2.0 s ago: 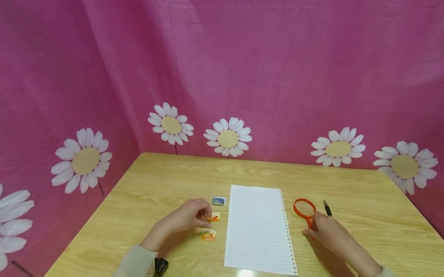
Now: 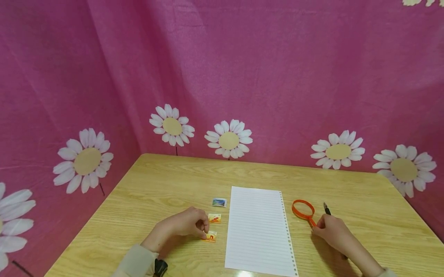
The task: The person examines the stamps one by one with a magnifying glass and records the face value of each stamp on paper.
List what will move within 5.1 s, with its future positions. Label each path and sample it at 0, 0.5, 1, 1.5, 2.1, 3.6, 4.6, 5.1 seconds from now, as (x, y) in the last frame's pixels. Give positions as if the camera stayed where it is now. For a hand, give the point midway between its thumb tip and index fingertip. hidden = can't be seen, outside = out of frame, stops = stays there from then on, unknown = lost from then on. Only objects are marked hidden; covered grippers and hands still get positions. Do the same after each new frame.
orange magnifying glass: (306, 213) (306, 214) (305, 213) (305, 212) (301, 214) (282, 220) (265, 227) (253, 231)
right hand: (313, 225) (316, 224) (317, 226) (317, 224) (314, 224) (299, 228) (283, 233) (273, 235)

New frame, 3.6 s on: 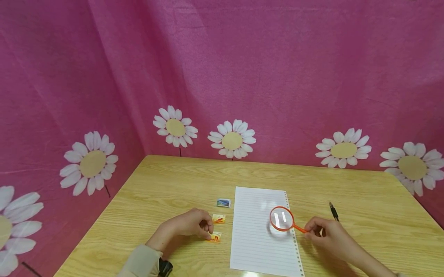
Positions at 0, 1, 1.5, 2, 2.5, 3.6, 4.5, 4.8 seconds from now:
orange magnifying glass: (287, 221) (269, 227) (258, 231) (250, 234) (242, 235) (231, 237) stops
right hand: (304, 229) (289, 233) (278, 236) (270, 238) (262, 239) (251, 239) stops

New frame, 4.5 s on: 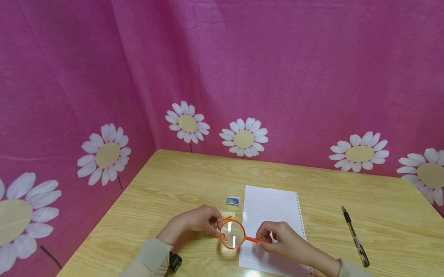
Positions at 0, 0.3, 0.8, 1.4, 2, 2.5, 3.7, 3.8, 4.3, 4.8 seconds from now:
orange magnifying glass: (239, 236) (238, 236) (237, 236) (237, 236) (241, 235) (245, 236) (260, 234) (260, 234) (268, 234) (277, 234)
right hand: (259, 239) (259, 239) (258, 239) (258, 239) (262, 238) (266, 239) (279, 239) (280, 239) (287, 239) (297, 240)

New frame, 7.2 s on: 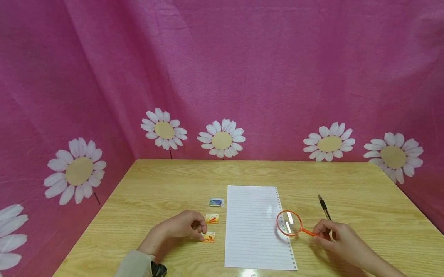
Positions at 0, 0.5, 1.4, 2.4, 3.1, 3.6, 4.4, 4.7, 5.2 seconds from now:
orange magnifying glass: (294, 225) (299, 224) (303, 210) (305, 207) (302, 210) stops
left hand: (208, 232) (208, 232) (208, 232) (208, 232) (208, 232) (208, 232) (217, 225) (219, 226) (224, 234)
right hand: (312, 232) (316, 230) (316, 221) (314, 215) (308, 222) (306, 227) (304, 226) (305, 223) (308, 216)

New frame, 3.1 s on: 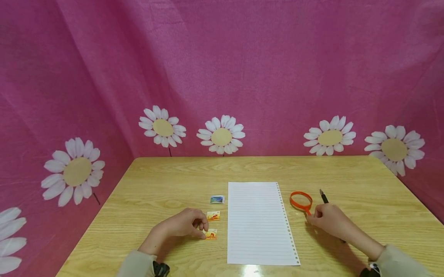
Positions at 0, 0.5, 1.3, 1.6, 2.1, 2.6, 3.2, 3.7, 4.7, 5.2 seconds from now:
orange magnifying glass: (304, 205) (305, 206) (309, 214) stops
black ballpoint pen: (325, 199) (325, 199) (325, 199) (325, 199) (325, 199) (325, 199) (325, 199) (342, 218) stops
left hand: (210, 230) (210, 230) (219, 223) (221, 224) (226, 232) (229, 240) (231, 245) stops
right hand: (310, 217) (308, 222) (306, 222) (306, 219) (310, 211) (315, 204) (319, 198) (322, 196) (322, 192) (319, 194)

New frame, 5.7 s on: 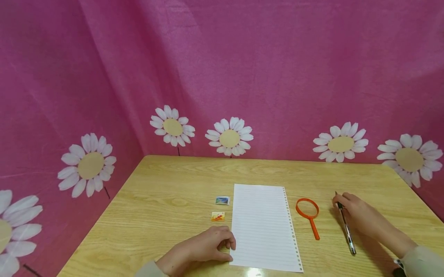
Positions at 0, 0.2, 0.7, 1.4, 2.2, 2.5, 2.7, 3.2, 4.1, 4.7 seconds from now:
black ballpoint pen: (345, 223) (341, 223) (336, 204) (340, 197) (320, 206) (311, 207) (304, 207) (289, 206) (275, 204) (267, 204)
right hand: (335, 204) (332, 201) (324, 197) (310, 194) (294, 206) (286, 208) (282, 209) (270, 209) (259, 209) (255, 209)

